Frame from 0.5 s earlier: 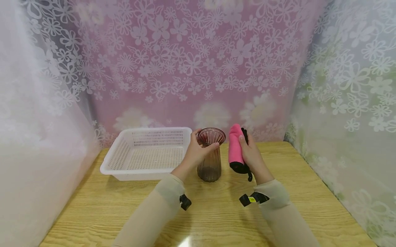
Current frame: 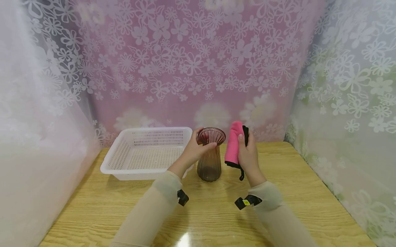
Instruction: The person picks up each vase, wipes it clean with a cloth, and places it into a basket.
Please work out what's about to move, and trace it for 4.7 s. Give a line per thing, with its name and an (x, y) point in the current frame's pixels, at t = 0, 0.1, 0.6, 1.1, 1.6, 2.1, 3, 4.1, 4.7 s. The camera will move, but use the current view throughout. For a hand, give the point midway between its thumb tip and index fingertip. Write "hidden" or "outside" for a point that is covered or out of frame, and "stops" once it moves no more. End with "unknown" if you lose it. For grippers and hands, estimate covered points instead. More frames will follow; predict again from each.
pink cloth with black trim: (235, 145) (234, 144) (230, 143) (225, 142) (224, 141) (223, 144) (221, 153) (221, 162) (223, 167)
right hand: (245, 130) (245, 130) (241, 131) (239, 128) (239, 129) (237, 131) (231, 137) (230, 146) (229, 151)

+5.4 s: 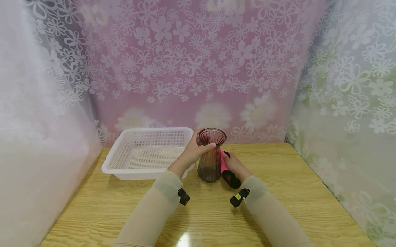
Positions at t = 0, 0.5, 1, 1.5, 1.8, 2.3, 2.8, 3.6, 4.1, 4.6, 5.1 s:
pink cloth with black trim: (228, 169) (231, 164) (236, 158) (236, 151) (236, 147) (234, 140) (228, 141) (226, 142) (224, 145) (222, 148) (221, 153)
right hand: (228, 156) (236, 148) (241, 140) (243, 132) (244, 128) (246, 123) (242, 128) (241, 131) (238, 133) (234, 135) (232, 137)

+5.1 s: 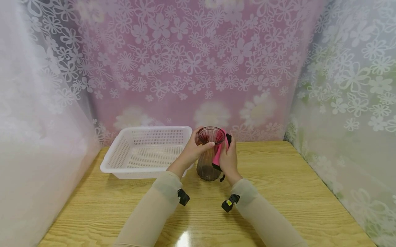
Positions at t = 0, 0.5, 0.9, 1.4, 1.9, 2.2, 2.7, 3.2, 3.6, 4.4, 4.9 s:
pink cloth with black trim: (220, 152) (220, 156) (221, 160) (221, 163) (222, 166) (223, 168) (225, 169) (228, 169) (232, 163) (236, 154) (237, 147)
right hand: (232, 136) (231, 139) (230, 142) (229, 146) (229, 150) (230, 152) (229, 153) (228, 154) (236, 147) (241, 135) (245, 128)

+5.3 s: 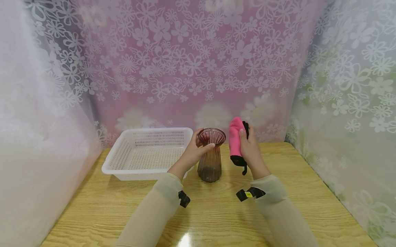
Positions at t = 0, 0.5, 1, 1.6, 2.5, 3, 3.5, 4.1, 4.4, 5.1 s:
pink cloth with black trim: (237, 141) (232, 139) (227, 139) (226, 140) (225, 143) (223, 145) (221, 149) (221, 154) (220, 157) (221, 162)
right hand: (248, 124) (248, 127) (243, 128) (241, 129) (238, 131) (235, 133) (232, 135) (232, 138) (231, 139) (230, 145)

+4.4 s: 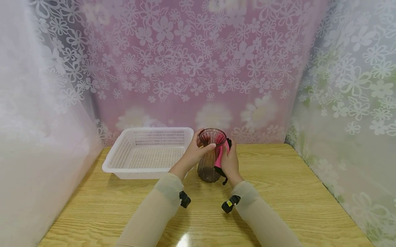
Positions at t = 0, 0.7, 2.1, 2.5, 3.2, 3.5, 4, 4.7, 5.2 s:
pink cloth with black trim: (221, 157) (221, 163) (224, 169) (224, 170) (228, 167) (231, 164) (235, 161) (237, 156) (238, 154)
right hand: (232, 140) (230, 146) (230, 154) (230, 154) (233, 153) (236, 149) (240, 144) (243, 138) (245, 136)

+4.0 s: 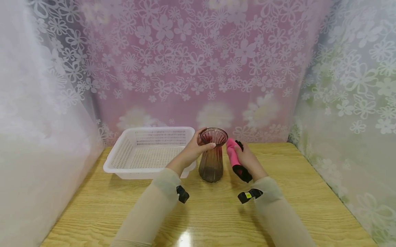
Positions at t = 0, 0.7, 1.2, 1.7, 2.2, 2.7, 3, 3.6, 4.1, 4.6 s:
pink cloth with black trim: (236, 161) (238, 156) (240, 153) (242, 150) (242, 146) (239, 144) (236, 143) (228, 142) stops
right hand: (242, 144) (244, 138) (247, 135) (250, 132) (254, 129) (251, 128) (250, 129) (243, 129) stops

